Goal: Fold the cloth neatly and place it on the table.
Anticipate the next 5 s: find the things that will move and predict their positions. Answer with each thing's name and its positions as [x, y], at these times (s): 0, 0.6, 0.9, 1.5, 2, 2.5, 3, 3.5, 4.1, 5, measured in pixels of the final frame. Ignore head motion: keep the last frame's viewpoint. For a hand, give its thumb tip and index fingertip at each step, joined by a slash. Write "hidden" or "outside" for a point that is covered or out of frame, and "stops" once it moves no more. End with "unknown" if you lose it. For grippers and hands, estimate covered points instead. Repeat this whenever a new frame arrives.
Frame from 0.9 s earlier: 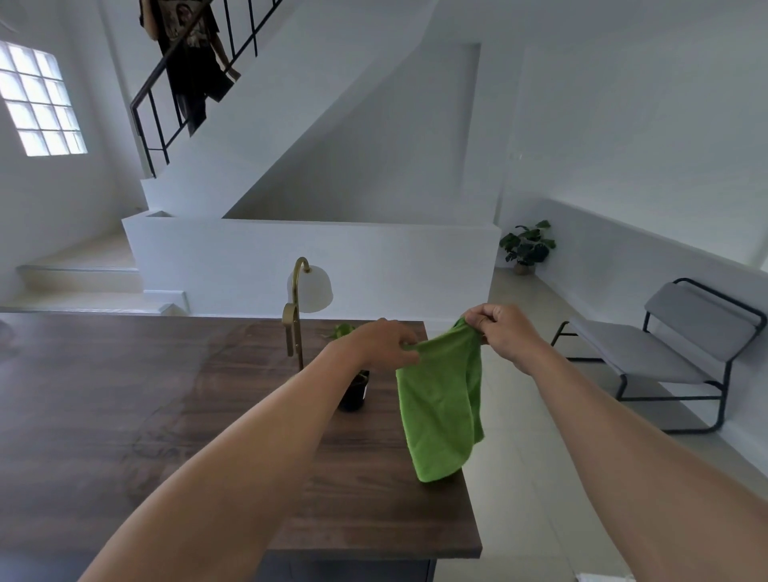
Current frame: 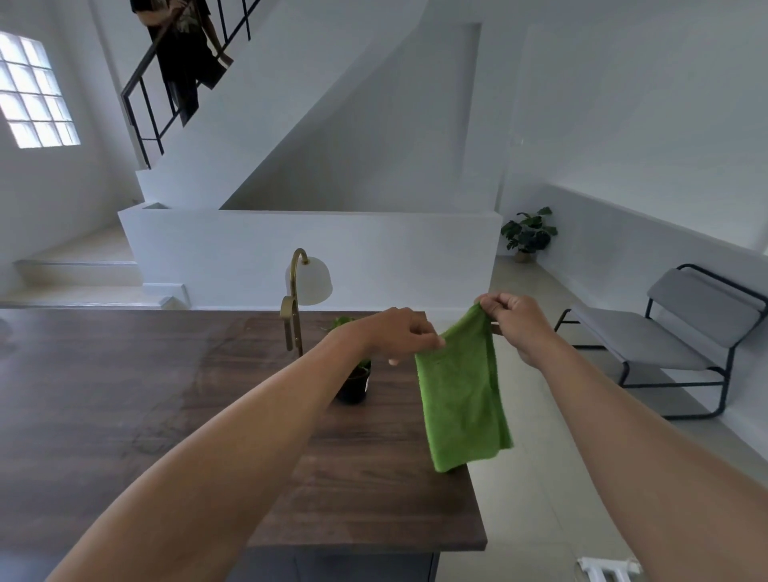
green cloth: [462, 392] [419, 381] [412, 369] [444, 385] [459, 393] [441, 348] [443, 385] [431, 323] [426, 474] [416, 469]
left hand: [443, 342]/[438, 349] [397, 329]/[402, 331] [419, 314]/[422, 308] [432, 330]/[410, 342] [449, 337]/[437, 334] [408, 294]/[400, 296] [413, 311]/[414, 298] [404, 306]/[403, 305] [391, 509]/[393, 502] [377, 432]/[376, 433]
right hand: [481, 299]/[474, 304] [468, 307]/[461, 312] [476, 309]/[469, 312] [473, 301]/[466, 305] [486, 306]/[480, 310] [486, 301]/[480, 305] [486, 308]/[482, 312] [482, 309]/[474, 311] [486, 509]/[485, 515] [445, 422]/[440, 432]

